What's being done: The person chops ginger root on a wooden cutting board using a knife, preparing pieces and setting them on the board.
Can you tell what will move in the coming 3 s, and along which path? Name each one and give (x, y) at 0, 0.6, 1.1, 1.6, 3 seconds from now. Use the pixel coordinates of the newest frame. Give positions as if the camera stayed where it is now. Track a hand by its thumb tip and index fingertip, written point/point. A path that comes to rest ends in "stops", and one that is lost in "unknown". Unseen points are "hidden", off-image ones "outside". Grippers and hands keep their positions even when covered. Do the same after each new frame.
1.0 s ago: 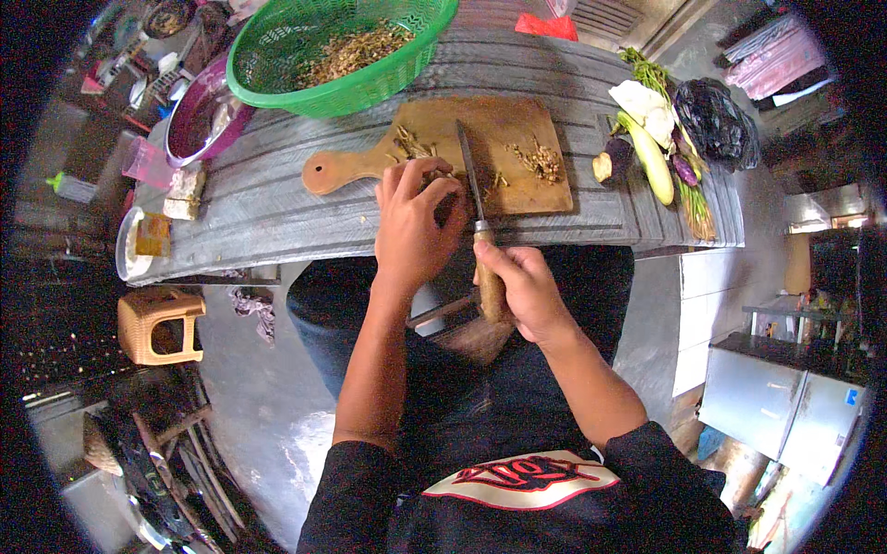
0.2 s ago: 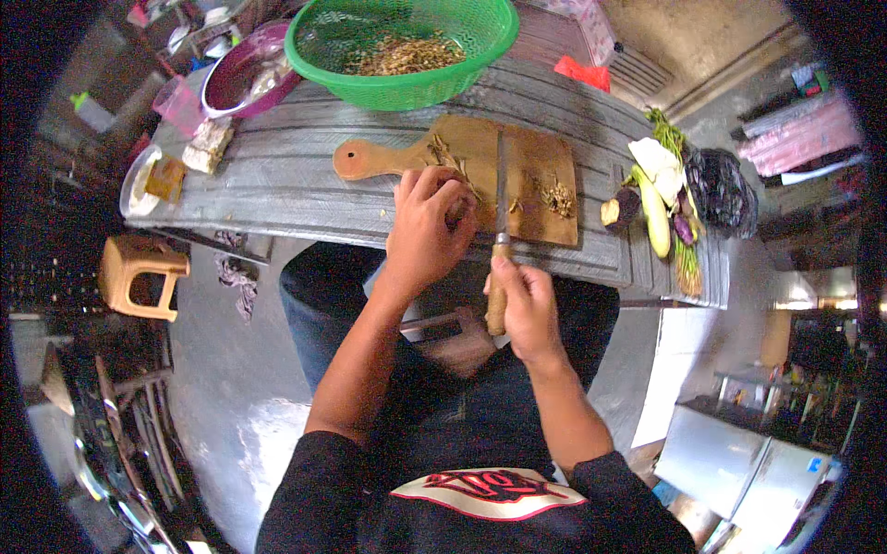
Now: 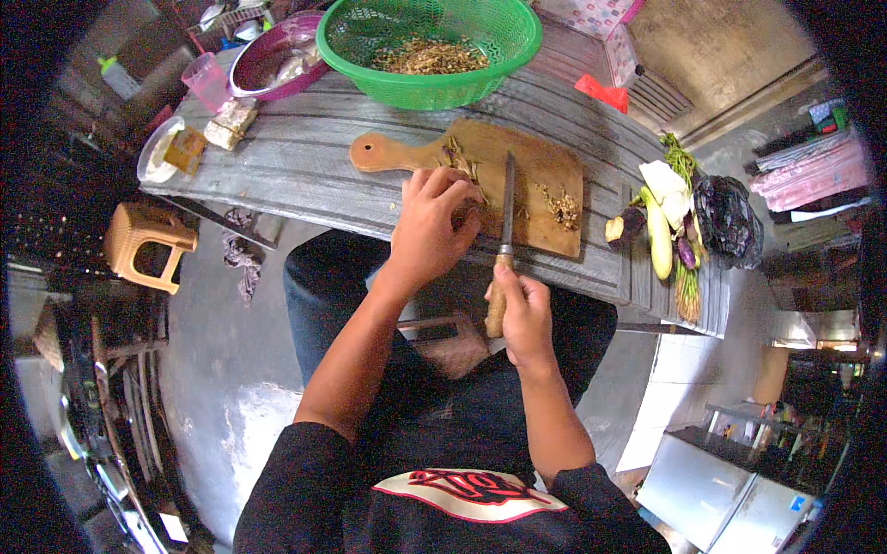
knife with wooden handle: (506, 245) (534, 246) (514, 251) (508, 260) (524, 260)
small bunch of ginger strips: hidden hidden (451, 199) (434, 187) (494, 229)
left hand: (471, 215)/(473, 198) (507, 254)/(532, 220) (470, 196)/(468, 185) (427, 197)/(438, 182) (496, 235)/(506, 220)
right hand: (500, 264)/(489, 295) (533, 269)/(508, 295) (501, 281)/(490, 286) (501, 291)/(491, 293) (520, 287)/(511, 294)

